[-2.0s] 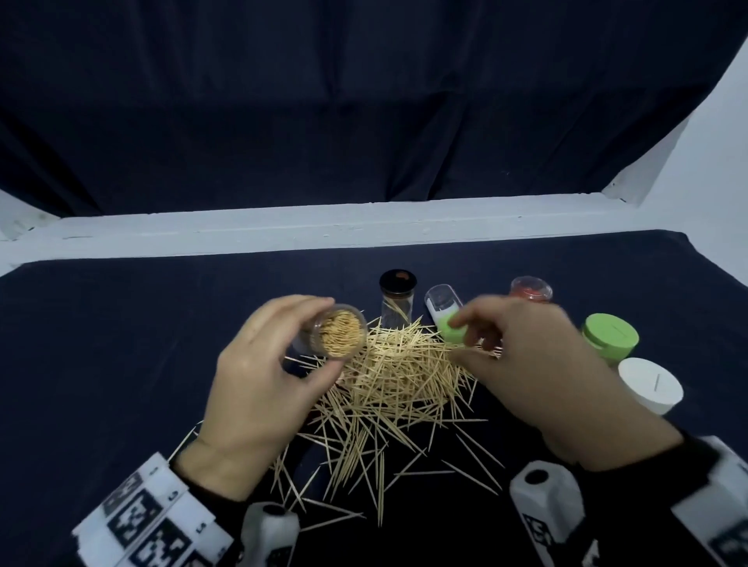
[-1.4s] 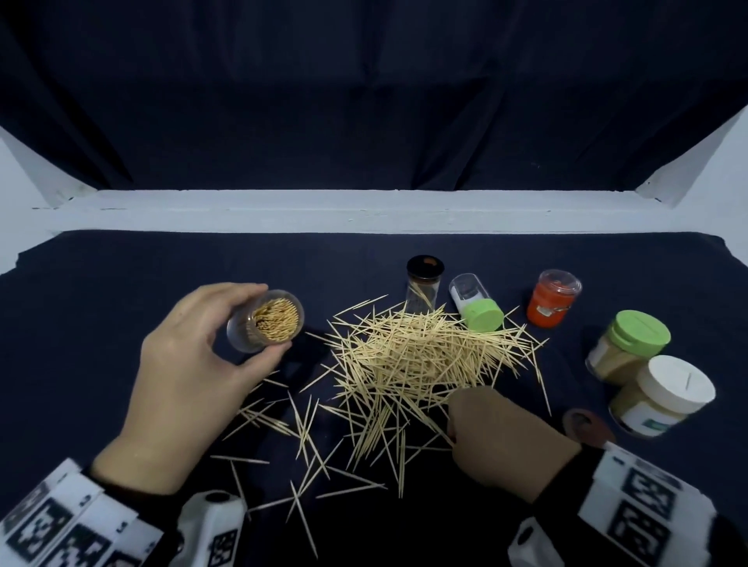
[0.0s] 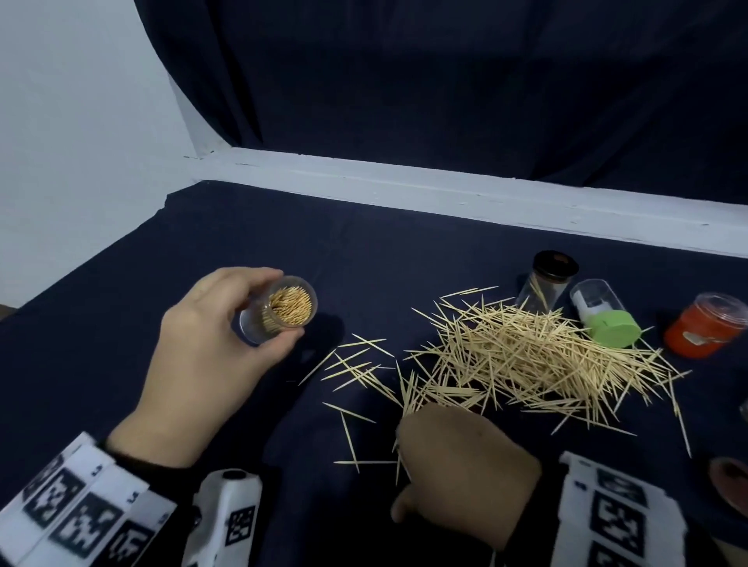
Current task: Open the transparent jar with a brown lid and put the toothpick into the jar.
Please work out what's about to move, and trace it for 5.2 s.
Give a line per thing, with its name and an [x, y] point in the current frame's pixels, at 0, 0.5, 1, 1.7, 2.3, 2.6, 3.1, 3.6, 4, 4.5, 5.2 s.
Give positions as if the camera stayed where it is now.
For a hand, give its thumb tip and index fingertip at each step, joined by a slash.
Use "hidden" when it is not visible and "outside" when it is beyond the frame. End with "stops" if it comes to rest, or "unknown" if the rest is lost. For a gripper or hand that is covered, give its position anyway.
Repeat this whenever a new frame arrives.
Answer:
open transparent toothpick jar: [279, 310] [277, 310] [277, 311] [277, 310] [280, 311] [281, 313] [278, 312] [287, 313] [327, 325] [355, 336] [358, 338]
left hand: [299, 339]/[284, 281] [299, 336]/[284, 281] [293, 337]/[278, 279] [297, 335]/[280, 280] [301, 335]/[285, 281] [299, 337]/[285, 282] [297, 338]/[283, 282] [309, 339]/[294, 284] [339, 354]/[337, 295] [365, 362]/[368, 309] [368, 362]/[373, 310]
right hand: [389, 512]/[412, 460] [350, 471]/[341, 444] [370, 346]/[309, 341] [403, 364]/[355, 364] [459, 418]/[389, 440] [422, 404]/[407, 416] [428, 381]/[426, 328] [405, 421]/[437, 377] [435, 383]/[432, 372] [437, 379]/[433, 363] [431, 357]/[444, 360]

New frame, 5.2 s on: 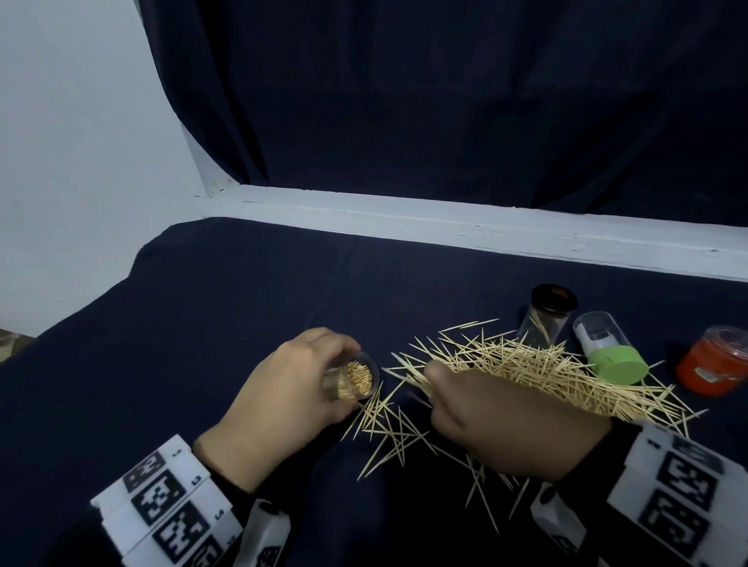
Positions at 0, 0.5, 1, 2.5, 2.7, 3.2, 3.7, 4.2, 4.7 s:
open transparent toothpick jar: [351, 380] [353, 373] [384, 371] [369, 340] [372, 341] [339, 336] [309, 353] [316, 354] [318, 356]
small bunch of toothpicks: [414, 372] [400, 362] [398, 367] [391, 328] [385, 337] hidden hidden hidden hidden
left hand: [361, 405]/[366, 351] [362, 397]/[368, 346] [391, 393]/[398, 342] [384, 368]/[379, 314] [395, 369]/[386, 315] [357, 365]/[344, 309] [327, 382]/[312, 326] [336, 384]/[322, 331] [337, 387]/[324, 332]
right hand: [423, 401]/[437, 404] [409, 378]/[432, 387] [407, 374]/[408, 366] [404, 325]/[401, 303] [390, 344]/[383, 338] [398, 288]/[395, 292] [395, 425]/[350, 424] [414, 481]/[365, 421] [416, 463]/[376, 385]

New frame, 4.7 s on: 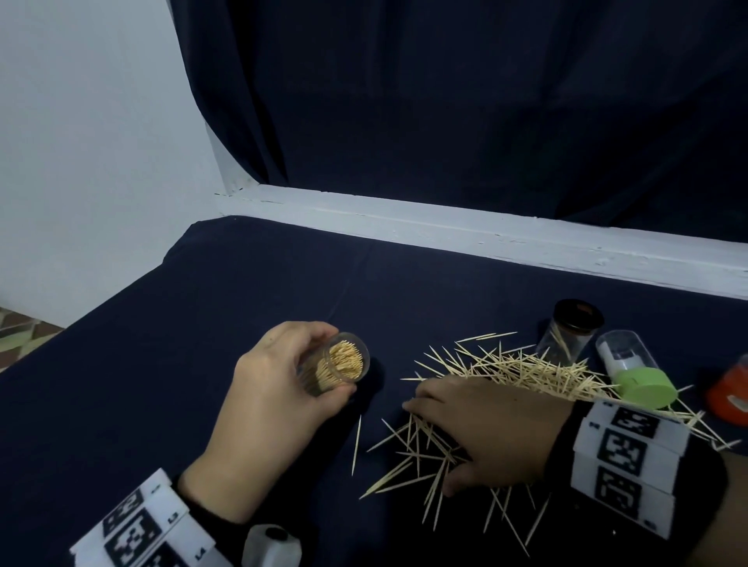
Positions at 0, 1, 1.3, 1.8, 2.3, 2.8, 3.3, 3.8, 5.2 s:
open transparent toothpick jar: [334, 364] [337, 365] [334, 366] [345, 373] [360, 380] [406, 385] [424, 386] [419, 377] [489, 389]
small bunch of toothpicks: hidden hidden hidden hidden [473, 364] [460, 357] [436, 381] [450, 367] [516, 386]
left hand: [352, 395]/[342, 339] [356, 397]/[345, 338] [353, 399]/[342, 341] [360, 403]/[354, 348] [374, 413]/[375, 361] [418, 416]/[422, 358] [433, 415]/[439, 358] [436, 401]/[436, 343] [506, 427]/[507, 371]
right hand: [430, 479]/[390, 394] [413, 456]/[458, 403] [443, 424]/[456, 392] [467, 420]/[459, 403] [501, 380]/[490, 377] [489, 363]/[479, 380] [486, 396]/[476, 421] [455, 362]/[435, 350] [526, 378]/[530, 369]

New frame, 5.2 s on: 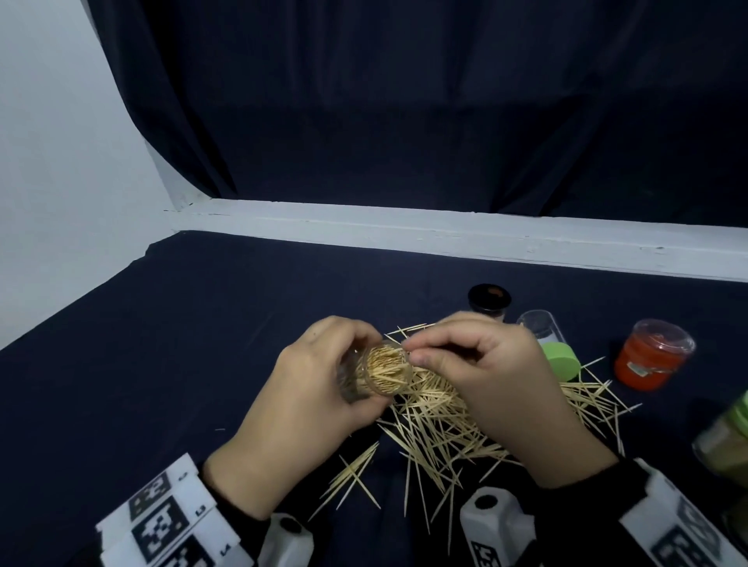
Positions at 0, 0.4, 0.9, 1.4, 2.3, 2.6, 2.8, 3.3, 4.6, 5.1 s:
open transparent toothpick jar: [375, 369] [387, 364] [387, 364] [391, 367] [360, 358] [361, 360] [356, 361] [354, 350] [424, 355] [426, 350]
small bunch of toothpicks: hidden hidden hidden hidden hidden hidden hidden hidden [441, 346] [455, 335]
left hand: [395, 404]/[388, 350] [413, 391]/[402, 339] [411, 393]/[397, 338] [414, 392]/[402, 339] [379, 388]/[370, 336] [388, 398]/[373, 337] [382, 396]/[368, 341] [371, 386]/[368, 332] [437, 384]/[438, 332] [446, 379]/[444, 324]
right hand: [405, 356]/[401, 345] [410, 365]/[412, 355] [402, 367]/[404, 360] [399, 364]/[397, 361] [503, 367]/[524, 343] [451, 413]/[469, 373] [467, 381]/[466, 364] [490, 371]/[480, 356] [457, 338]/[445, 328] [440, 342]/[431, 324]

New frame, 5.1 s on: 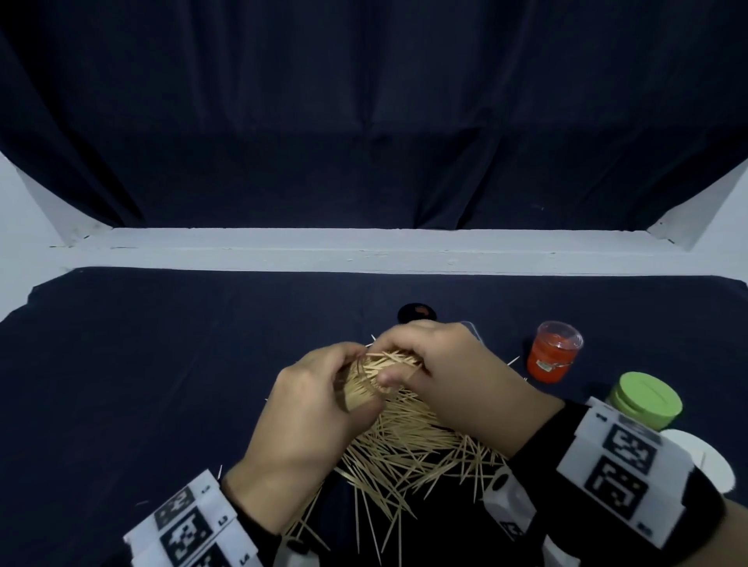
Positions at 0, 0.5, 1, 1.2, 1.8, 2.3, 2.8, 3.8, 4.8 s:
open transparent toothpick jar: [360, 382] [355, 379] [363, 384] [356, 379] [361, 379] [364, 382] [371, 377] [373, 379] [380, 375]
left hand: [382, 408]/[375, 354] [380, 402]/[373, 347] [388, 408]/[380, 350] [380, 403]/[367, 347] [385, 404]/[374, 348] [390, 413]/[384, 361] [397, 408]/[385, 357] [392, 411]/[382, 358] [408, 405]/[391, 354]
right hand: [372, 374]/[363, 356] [379, 373]/[368, 343] [378, 370]/[372, 369] [387, 374]/[392, 349] [382, 360]/[374, 332] [387, 374]/[375, 357] [397, 344]/[398, 329] [414, 372]/[390, 366] [384, 372]/[384, 367]

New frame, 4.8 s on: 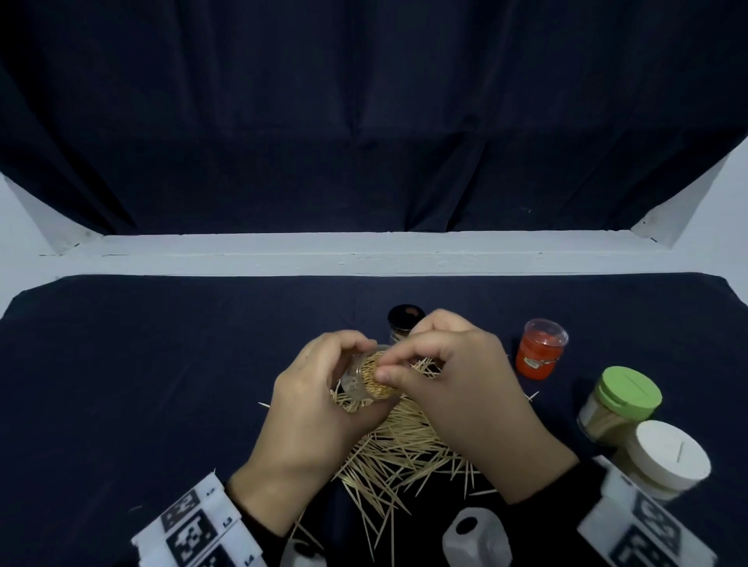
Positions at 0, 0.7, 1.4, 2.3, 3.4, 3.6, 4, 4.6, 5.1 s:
open transparent toothpick jar: [369, 374] [332, 360] [332, 370] [347, 379] [363, 385] [364, 380] [357, 378] [360, 381] [377, 376]
small bunch of toothpicks: hidden hidden hidden [377, 368] [384, 375] [385, 363] [369, 369] [373, 372] [392, 365]
left hand: [397, 403]/[379, 353] [360, 385]/[338, 339] [359, 396]/[338, 352] [356, 404]/[355, 361] [382, 410]/[377, 359] [381, 405]/[380, 353] [378, 404]/[370, 353] [382, 409]/[376, 357] [397, 406]/[396, 361]
right hand: [372, 371]/[372, 366] [420, 400]/[427, 381] [400, 409]/[399, 399] [430, 372]/[407, 365] [388, 378]/[365, 368] [374, 377]/[360, 349] [371, 359]/[360, 357] [368, 381]/[365, 362] [390, 372]/[390, 354]

